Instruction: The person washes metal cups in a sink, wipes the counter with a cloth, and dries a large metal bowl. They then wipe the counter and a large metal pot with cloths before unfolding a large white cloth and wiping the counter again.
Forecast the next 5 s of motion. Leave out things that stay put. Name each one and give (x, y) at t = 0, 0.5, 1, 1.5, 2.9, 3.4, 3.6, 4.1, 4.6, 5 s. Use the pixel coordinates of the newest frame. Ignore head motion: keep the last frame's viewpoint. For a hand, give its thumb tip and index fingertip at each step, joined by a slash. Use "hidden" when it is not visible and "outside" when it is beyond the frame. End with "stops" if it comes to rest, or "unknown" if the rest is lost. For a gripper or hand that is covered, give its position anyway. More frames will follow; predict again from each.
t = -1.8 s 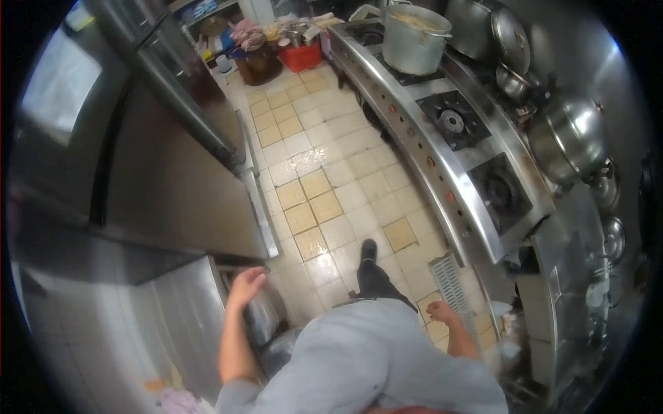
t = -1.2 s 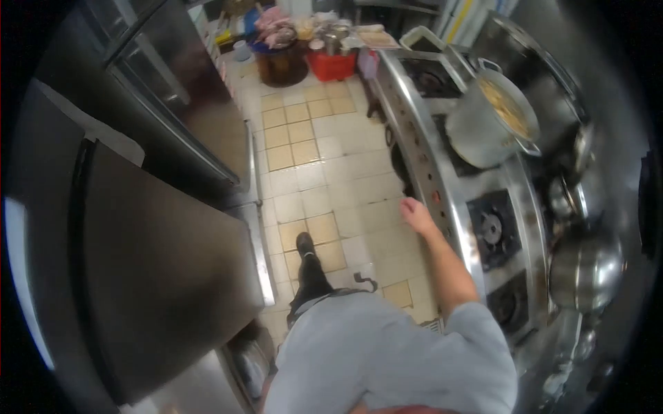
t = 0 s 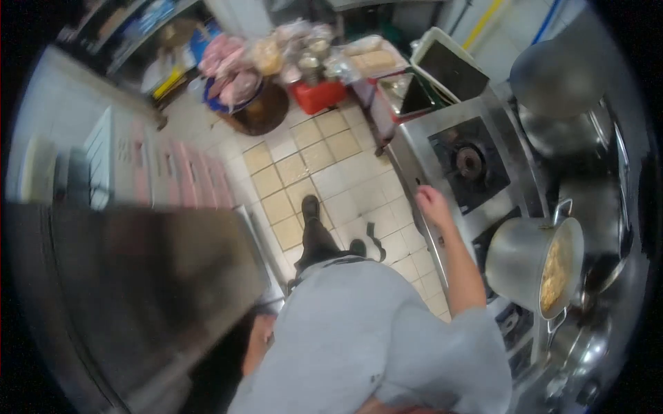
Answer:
black mesh mat: (454, 70) (454, 70) (454, 70) (454, 70) (482, 26) (506, 82) (520, 141) (452, 346) outside outside
left hand: (276, 320)/(276, 322) (230, 151)/(230, 151) (355, 30)/(355, 28) (440, 47)/(436, 45) (476, 11)/(478, 12) unknown
right hand: (420, 194)/(420, 189) (402, 171)/(401, 169) (444, 182)/(445, 179) (438, 176)/(438, 178) (402, 144)/(402, 151) unknown

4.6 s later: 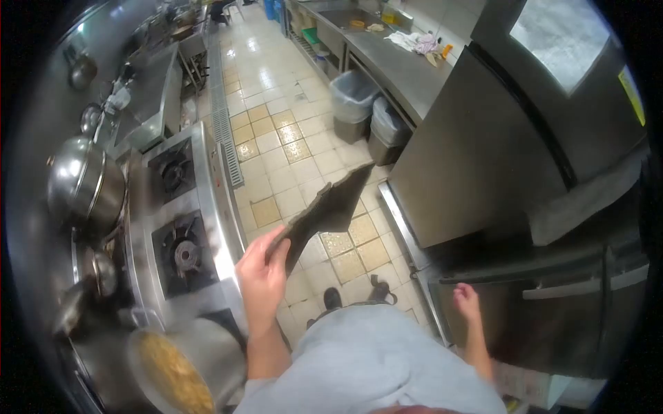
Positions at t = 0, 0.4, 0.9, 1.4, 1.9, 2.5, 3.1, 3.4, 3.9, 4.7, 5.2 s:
black mesh mat: (321, 212) (307, 143) (247, 87) (251, 45) (269, 20) (280, 14) (306, 6) (316, 6) (331, 4) (343, 10) (341, 7)
left hand: (285, 244)/(280, 230) (280, 120)/(277, 116) (221, 72)/(219, 70) (230, 29)/(230, 28) (251, 3)/(250, 3) outside outside outside outside outside (346, 2)/outside
right hand: (457, 293)/(457, 285) (415, 255)/(413, 258) (324, 77)/(327, 77) (314, 53)/(321, 53) (314, 33)/(323, 33) (301, 15)/(308, 15) (320, 11)/(320, 13) (331, 5)/(330, 8) (335, 3)/(334, 5) stops

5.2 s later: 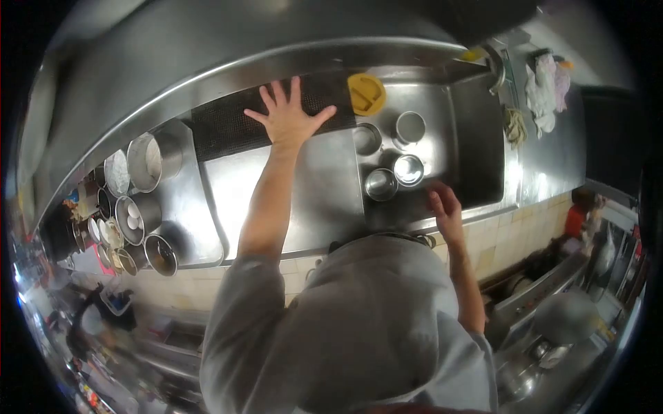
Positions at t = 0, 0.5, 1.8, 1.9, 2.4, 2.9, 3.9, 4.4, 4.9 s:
black mesh mat: (269, 117) (264, 119) (271, 99) stops
white cloth: (541, 95) (541, 95) (541, 95) (541, 95) (541, 95) (536, 93) (520, 192) (354, 224) (280, 61)
left hand: (333, 112)/(293, 78) (334, 110)/(295, 76) (425, 237)/(399, 226) (432, 237)/(408, 226) (434, 248)/(419, 241) (436, 264)/(419, 263) (508, 261)/(487, 208) (369, 277)/(354, 241) (329, 122)/(287, 102)
right hand: (434, 195)/(432, 187) (467, 228)/(465, 220) (524, 142)/(527, 124) (526, 142)/(528, 126) (549, 130)/(554, 114) (549, 108)/(552, 95) (559, 205)/(561, 198) (423, 262)/(419, 251) (434, 211)/(428, 207)

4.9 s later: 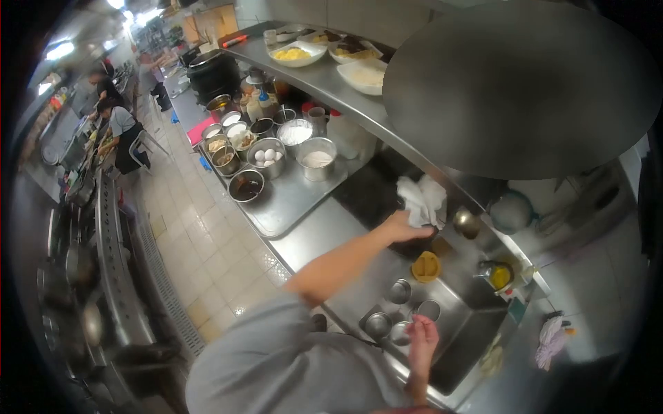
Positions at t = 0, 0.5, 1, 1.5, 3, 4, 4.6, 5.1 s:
white cloth: (422, 201) (416, 201) (416, 201) (416, 201) (416, 201) (416, 201) (416, 201) (410, 214)
stack of large metal bowls: (463, 107) (463, 107) (463, 107) (475, 100) (463, 129) (333, 227) (344, 216) (367, 188)
left hand: (429, 225)/(416, 212) (358, 180)/(351, 157) (419, 106)/(412, 69) (428, 115)/(417, 84) (376, 159)/(368, 132) (279, 257)/(271, 242) (311, 235)/(305, 226) (352, 209)/(347, 200)
right hand: (420, 323)/(419, 319) (434, 310)/(433, 306) (385, 280)/(384, 277) (378, 280)/(380, 278) (475, 207)/(454, 188) (362, 281)/(366, 268) (359, 253)/(363, 247) (414, 208)/(426, 209)

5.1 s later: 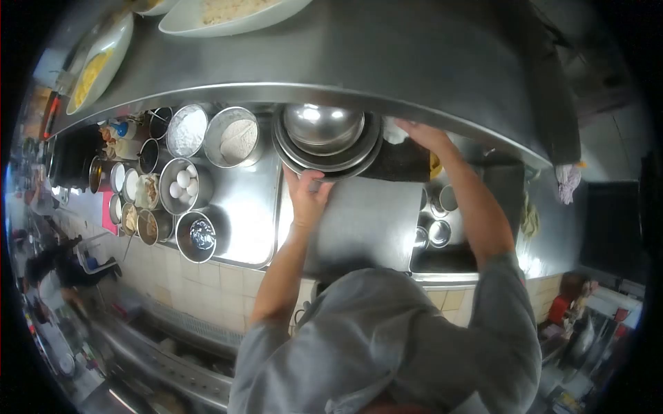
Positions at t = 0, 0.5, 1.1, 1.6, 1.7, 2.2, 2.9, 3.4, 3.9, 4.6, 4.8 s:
white cloth: (395, 130) (401, 120) (401, 113) (401, 113) (401, 113) (401, 113) (401, 113) (401, 113) (401, 113) (401, 113) hidden
stack of large metal bowls: (327, 137) (322, 113) (328, 115) (328, 115) (328, 115) (328, 115) (328, 115) (328, 115) (328, 115) hidden hidden
pink and white striped cloth: (567, 183) (567, 183) (567, 183) (567, 183) (567, 183) (567, 183) (567, 183) (567, 183) (566, 181) (607, 176) (609, 229)
left hand: (333, 181)/(319, 176) (327, 165)/(320, 158) (272, 276)/(252, 266) (299, 324)/(301, 316) (293, 330)/(296, 316) (313, 318)/(333, 292) (494, 310)/(505, 294) (533, 283)/(535, 271) (581, 191)/(577, 175) (622, 193)/(621, 187) (625, 247)/(624, 246)
right hand: (397, 122)/(407, 111) (408, 123)/(404, 108) (458, 197)/(453, 187) (413, 211)/(410, 206) (409, 220)/(405, 215) (434, 276)/(433, 270) (480, 333)/(477, 327) (496, 350)/(494, 347) (517, 348)/(515, 345) (524, 351)/(522, 348) (526, 353)/(525, 350)

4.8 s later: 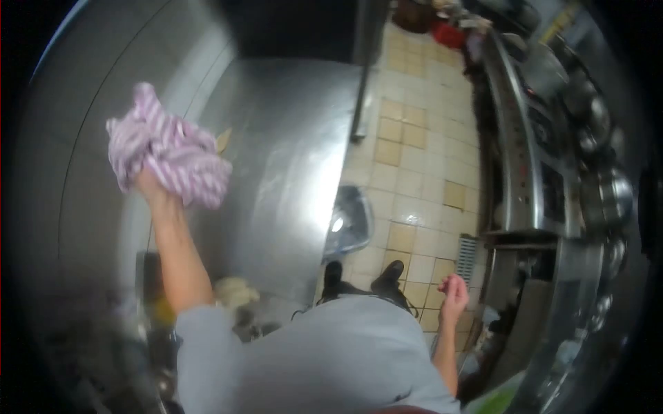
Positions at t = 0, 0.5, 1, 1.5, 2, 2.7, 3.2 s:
pink and white striped cloth: (169, 151) (407, 191) (455, 148) (471, 80) (471, 51) (447, 7) outside
left hand: (128, 149)/(146, 121) (463, 203)/(463, 195) (481, 101)/(488, 102) (511, 54)/(511, 57) (499, 26)/(500, 27) outside outside
right hand: (458, 280)/(453, 275) (503, 220)/(504, 195) (514, 147)/(514, 135) (502, 76)/(502, 64) (500, 43)/(497, 36) outside outside

